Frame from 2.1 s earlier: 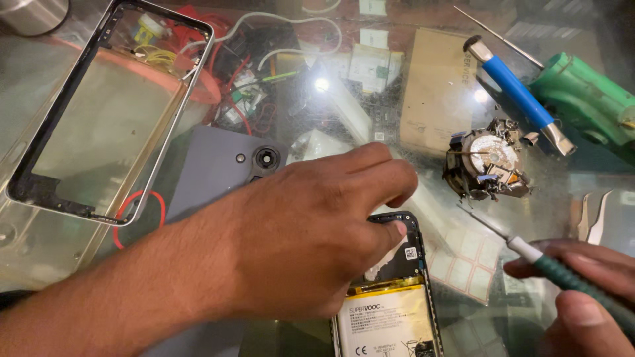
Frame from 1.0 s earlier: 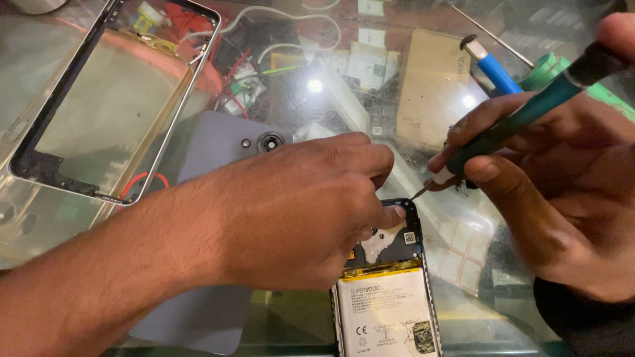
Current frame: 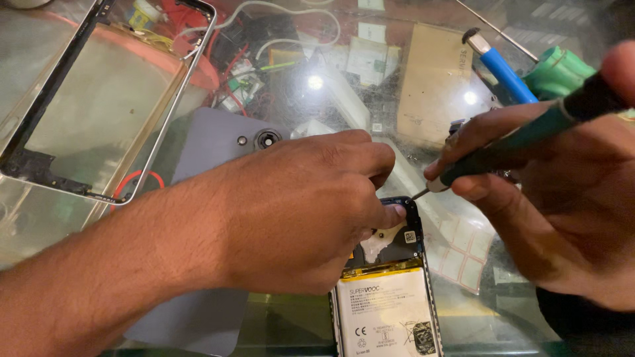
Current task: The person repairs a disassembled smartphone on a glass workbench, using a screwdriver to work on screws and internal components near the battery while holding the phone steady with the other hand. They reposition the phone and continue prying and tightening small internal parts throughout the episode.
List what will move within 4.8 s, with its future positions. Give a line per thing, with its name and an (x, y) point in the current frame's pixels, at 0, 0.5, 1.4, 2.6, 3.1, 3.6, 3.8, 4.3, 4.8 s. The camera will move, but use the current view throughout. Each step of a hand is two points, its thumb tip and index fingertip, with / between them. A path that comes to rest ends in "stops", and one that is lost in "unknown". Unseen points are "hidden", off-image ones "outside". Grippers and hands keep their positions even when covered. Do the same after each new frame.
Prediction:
opened smartphone with exposed battery: (383, 293) (383, 291) (381, 291) (381, 290) (381, 289) (379, 291) (382, 288) (384, 291) (427, 257)
green-handled precision screwdriver: (521, 139) (523, 181) (509, 173) (502, 178) (482, 176) (590, 205) outside (622, 269) (606, 276)
left hand: (342, 241)/(386, 232) (336, 237)/(386, 229) (336, 237)/(377, 230) (341, 239)/(377, 231) (354, 233)/(379, 234) (348, 227)/(384, 221) (339, 217)/(363, 215) (348, 205)/(356, 200) (354, 211)/(344, 187)
right hand: (462, 176)/(463, 136) (479, 195)/(485, 149) (466, 203)/(465, 171) (483, 149)/(417, 170) (440, 203)/(475, 173) (586, 213)/(592, 197) (596, 270)/(628, 251) (473, 335)/(538, 308) (468, 320)/(583, 288)

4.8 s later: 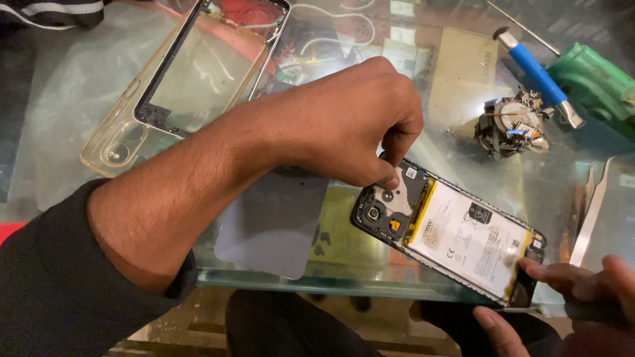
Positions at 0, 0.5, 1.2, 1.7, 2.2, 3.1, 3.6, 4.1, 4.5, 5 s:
opened smartphone with exposed battery: (451, 232) (458, 208) (460, 207) (462, 207) (466, 208) (466, 207) (465, 207) (471, 207) (475, 207) (466, 215)
green-handled precision screwdriver: (619, 250) (606, 257) (604, 251) (593, 255) (569, 324) (433, 307) (433, 306) (430, 304) (428, 300) (461, 337)
left hand: (389, 185)/(382, 163) (383, 213)/(368, 176) (377, 225)/(366, 183) (372, 232)/(362, 186) (384, 231)/(375, 189) (389, 231)/(382, 191) (385, 228)/(370, 195) (387, 201)/(400, 177) (395, 217)/(406, 171) (394, 228)/(392, 181)
right hand: (486, 299)/(597, 264) (508, 251)/(582, 227) (609, 271)/(621, 234) (599, 273)/(607, 245) (568, 305)/(560, 274) (458, 350)/(446, 310) (451, 350)/(437, 311) (454, 349)/(450, 319) (443, 350)/(423, 301) (481, 347)/(473, 320)

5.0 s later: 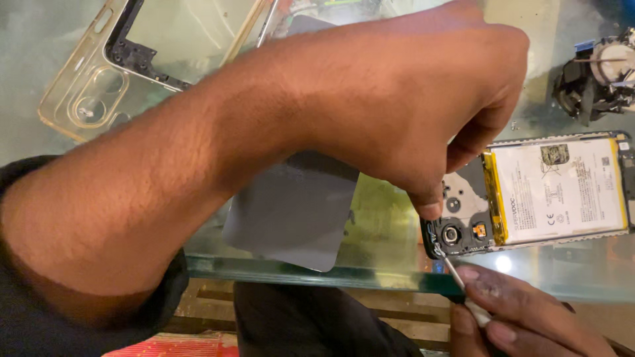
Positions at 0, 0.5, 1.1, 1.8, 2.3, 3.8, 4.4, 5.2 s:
opened smartphone with exposed battery: (531, 194) (531, 194) (534, 192) (527, 201) (502, 210) (467, 150) (465, 143) (472, 142)
green-handled precision screwdriver: (484, 319) (478, 324) (473, 315) (529, 344) (524, 345) (628, 289) (493, 332) (489, 323)
left hand: (431, 208)/(435, 151) (439, 195)/(450, 148) (440, 181)/(460, 138) (416, 199)/(420, 176) (410, 212)/(430, 186) (405, 255)/(506, 143) (412, 255)/(515, 140) (419, 258)/(521, 139)
right hand: (506, 330)/(498, 302) (498, 323)/(483, 292) (472, 292)/(479, 273) (498, 314)/(500, 296) (469, 297)/(511, 273) (556, 257)/(569, 210) (513, 355)/(504, 334) (496, 340)/(488, 312)

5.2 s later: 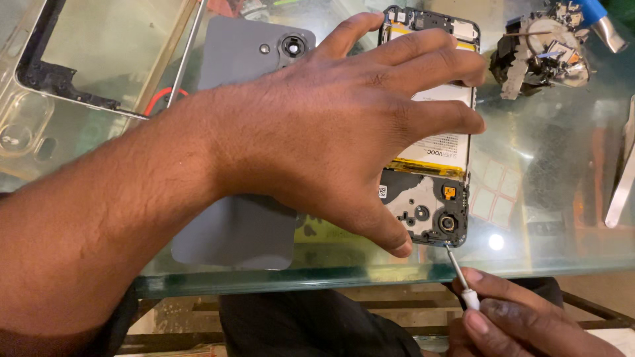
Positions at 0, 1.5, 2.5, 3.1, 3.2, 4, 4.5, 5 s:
green-handled precision screwdriver: (473, 303) (510, 292) (525, 286) (483, 307) (482, 308) (493, 297) (509, 260) (526, 330)
left hand: (390, 250)/(473, 121) (395, 251)/(475, 117) (413, 241)/(477, 121) (410, 238)/(474, 120) (411, 238)/(476, 119) (413, 237)/(476, 120) (407, 227)/(475, 122) (412, 240)/(475, 121)
right hand: (482, 320)/(471, 292) (534, 300)/(502, 289) (539, 295)/(526, 268) (495, 318)/(477, 289) (493, 322)/(475, 290) (495, 304)/(488, 291) (516, 248)/(512, 237) (521, 334)/(505, 303)

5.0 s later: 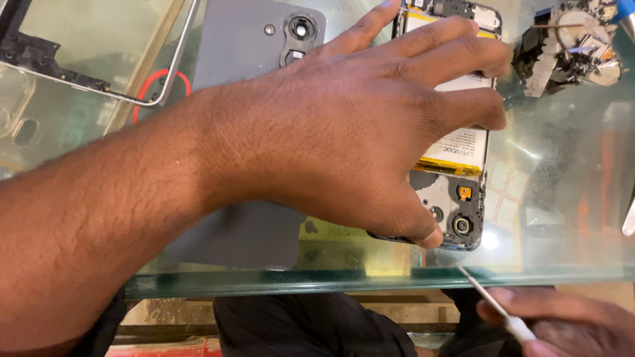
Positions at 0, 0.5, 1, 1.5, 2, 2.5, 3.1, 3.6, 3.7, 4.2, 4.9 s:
opened smartphone with exposed battery: (440, 123) (440, 124) (441, 125) (439, 122) (436, 121) (432, 117) (430, 105) (433, 106) (435, 107) (434, 108) (428, 113)
green-handled precision screwdriver: (521, 331) (493, 318) (493, 318) (519, 246) (465, 312) (468, 306) (470, 278) (504, 268) (509, 266) (521, 348) (587, 240)
left hand: (417, 242)/(490, 120) (416, 242)/(491, 118) (415, 240)/(490, 118) (414, 237)/(487, 119) (418, 240)/(483, 115) (417, 237)/(480, 108) (415, 227)/(477, 96) (421, 225)/(481, 99) (421, 222)/(480, 100) (420, 223)/(482, 93) (429, 230)/(484, 95)
right hand: (516, 335)/(501, 303) (503, 329)/(487, 295) (503, 326)/(487, 294) (513, 239)/(494, 211) (472, 326)/(475, 298) (479, 330)/(472, 296) (472, 285)/(470, 274) (522, 271)/(506, 274) (525, 268)/(509, 274) (502, 309)/(498, 277) (463, 232)/(479, 188)

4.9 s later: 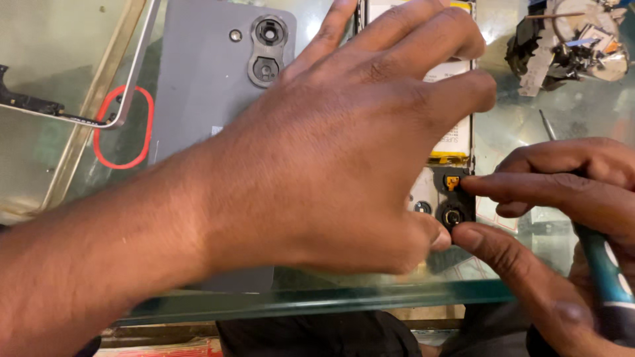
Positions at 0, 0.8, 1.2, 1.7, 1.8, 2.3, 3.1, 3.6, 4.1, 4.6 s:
opened smartphone with exposed battery: (417, 114) (412, 107) (410, 108) (406, 110) (406, 110) (404, 113) (403, 115) (386, 123) (386, 117) (387, 116)
green-handled precision screwdriver: (593, 243) (578, 241) (571, 250) (631, 234) (632, 227) (539, 231) (630, 196) (613, 223) (606, 214) (588, 200)
left hand: (422, 237)/(477, 94) (408, 215)/(465, 102) (414, 227)/(479, 95) (381, 213)/(457, 98) (384, 214)/(461, 93) (431, 219)/(469, 90) (408, 224)/(469, 85) (378, 211)/(433, 62) (373, 202)/(423, 71) (381, 207)/(424, 74)
right hand: (462, 234)/(478, 188) (463, 232)/(477, 208) (453, 234)/(471, 223) (575, 234)/(566, 210) (569, 235)/(560, 209) (469, 223)/(505, 175) (567, 252)/(578, 225) (598, 223)/(627, 196) (605, 224)/outside (583, 208)/(634, 218)

